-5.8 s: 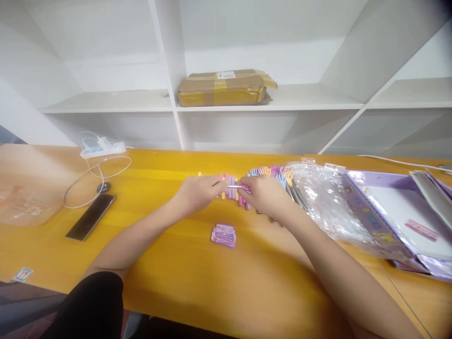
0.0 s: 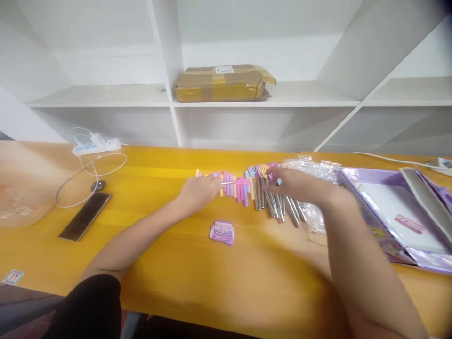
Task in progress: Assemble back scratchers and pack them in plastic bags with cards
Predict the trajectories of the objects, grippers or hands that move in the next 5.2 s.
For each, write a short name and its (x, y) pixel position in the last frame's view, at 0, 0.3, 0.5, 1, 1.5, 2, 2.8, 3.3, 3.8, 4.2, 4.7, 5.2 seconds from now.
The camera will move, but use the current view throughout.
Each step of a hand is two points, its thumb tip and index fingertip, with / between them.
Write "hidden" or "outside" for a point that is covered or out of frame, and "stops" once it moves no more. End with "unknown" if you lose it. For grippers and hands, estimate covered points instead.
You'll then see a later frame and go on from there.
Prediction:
pink back scratcher: (225, 183) (224, 183) (224, 182) (224, 185) (235, 180) (264, 159) (250, 183) (253, 183) (261, 181) (268, 190) (261, 189) (257, 192)
clear plastic bag: hidden hidden (321, 196) (310, 175) (232, 176) (226, 176) (182, 147) (186, 150) (186, 148) (195, 154) (203, 159) (208, 154)
left hand: (220, 186)/(215, 186) (219, 185)/(214, 186) (221, 185)/(215, 186) (225, 189)/(235, 185) (241, 191)/(238, 198) (236, 185)/(235, 190) (182, 139)/(184, 131) (195, 148)/(193, 139) (198, 149)/(195, 143) (208, 156)/(204, 152) (217, 164)/(217, 159) (221, 169)/(213, 162)
right hand: (268, 186)/(270, 179) (325, 190)/(342, 193) (334, 193)/(348, 195) (327, 164)/(324, 161) (245, 169)/(243, 174) (263, 152)/(258, 163) (239, 180)/(236, 193) (238, 178)/(235, 187) (248, 179)/(250, 183) (258, 185)/(251, 190) (248, 183)/(246, 186) (245, 185)/(250, 191)

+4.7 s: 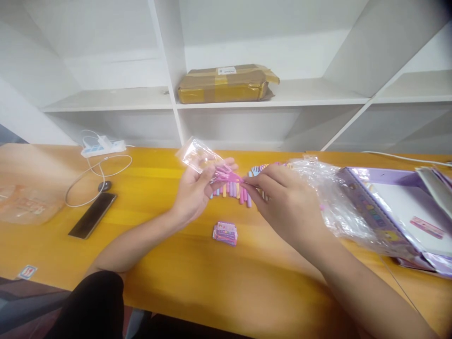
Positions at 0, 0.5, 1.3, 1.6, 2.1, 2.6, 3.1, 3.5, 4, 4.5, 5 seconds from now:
pink back scratcher: (263, 188) (258, 192) (275, 193) (275, 194) (250, 188) (218, 162) (213, 157) (200, 160) (201, 159) (204, 160) (207, 157)
clear plastic bag: (203, 159) (209, 154) (219, 156) (218, 160) (209, 163) (181, 144) (176, 144) (169, 145) (176, 145) (192, 149) (201, 152)
left hand: (218, 164)/(218, 159) (222, 169)/(214, 162) (218, 166)/(215, 163) (223, 171)/(219, 170) (224, 170)/(224, 170) (195, 145)/(193, 146) (198, 147)/(198, 149) (217, 163)/(218, 162) (218, 162)/(218, 165) (224, 168)/(228, 171) (231, 180)/(235, 181)
right hand: (249, 183)/(248, 186) (246, 185)/(252, 191) (284, 191)/(272, 204) (282, 189)/(273, 205) (245, 186)/(252, 183) (255, 184)/(256, 195) (253, 170)/(253, 174) (240, 176)/(246, 180) (244, 180)/(244, 176) (244, 186)/(240, 171) (242, 186)/(235, 170)

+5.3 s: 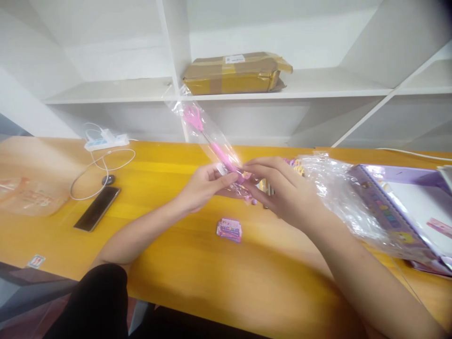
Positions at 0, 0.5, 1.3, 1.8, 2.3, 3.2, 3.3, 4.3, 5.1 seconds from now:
pink back scratcher: (215, 146) (219, 144) (218, 143) (232, 142) (231, 138) (228, 139) (228, 139) (228, 144) (232, 145)
clear plastic bag: (208, 138) (214, 132) (213, 127) (232, 123) (228, 117) (221, 114) (221, 116) (224, 116) (227, 114)
left hand: (239, 175)/(242, 177) (244, 180)/(243, 187) (242, 177)/(240, 172) (240, 177)/(248, 173) (247, 194)/(252, 168) (244, 186)/(252, 169) (244, 187)/(251, 171) (239, 190)/(245, 184) (239, 193)/(246, 190)
right hand: (247, 186)/(241, 170) (246, 189)/(242, 180) (249, 194)/(244, 191) (247, 190)/(246, 190) (248, 187)/(250, 188) (240, 186)/(243, 188) (241, 187)/(242, 189) (241, 192)/(247, 193) (245, 193)/(255, 195)

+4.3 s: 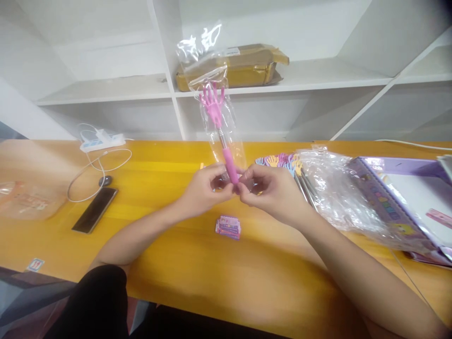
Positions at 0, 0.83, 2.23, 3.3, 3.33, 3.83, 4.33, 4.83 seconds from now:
pink back scratcher: (223, 140) (227, 142) (217, 144) (219, 141) (219, 142) (212, 195) (193, 244) (199, 257)
clear plastic bag: (218, 111) (221, 109) (208, 114) (212, 112) (212, 112) (211, 179) (196, 238) (202, 251)
left hand: (235, 187)/(242, 181) (235, 191)/(243, 187) (239, 192)/(240, 184) (232, 188)/(237, 180) (232, 190)/(237, 180) (208, 150)/(212, 151) (196, 186)/(198, 187) (204, 193)/(205, 205)
right hand: (238, 189)/(243, 191) (242, 190)/(252, 192) (235, 187)/(241, 194) (233, 186)/(239, 191) (233, 186)/(239, 191) (218, 224)/(224, 230) (232, 229)/(232, 223) (236, 221)/(236, 217)

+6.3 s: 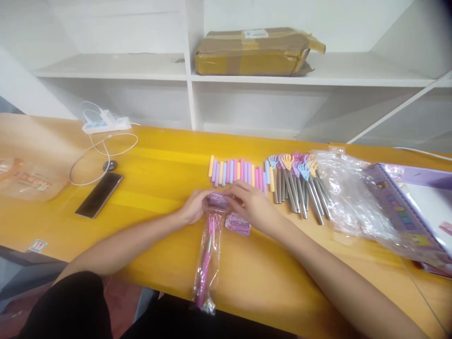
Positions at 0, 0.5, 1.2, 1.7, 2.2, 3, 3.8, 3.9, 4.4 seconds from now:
pink back scratcher: (208, 257) (207, 257) (210, 252) (210, 249) (210, 253) (211, 251) (212, 252) (212, 251) (202, 248)
clear plastic bag: (210, 252) (208, 252) (213, 248) (211, 245) (212, 248) (214, 248) (215, 249) (214, 248) (205, 245)
left hand: (218, 190)/(226, 194) (216, 188)/(224, 190) (224, 198)/(229, 202) (223, 196)/(228, 199) (222, 200)/(228, 198) (224, 201)/(226, 199) (223, 202)/(224, 200) (223, 202)/(223, 200) (218, 202)/(220, 200)
right hand: (228, 197)/(221, 197) (225, 202)/(220, 199) (232, 188)/(231, 190) (229, 199)/(226, 199) (229, 203)/(226, 206) (224, 202)/(223, 196) (228, 205)/(225, 199) (227, 205)/(224, 199) (222, 202)/(221, 199)

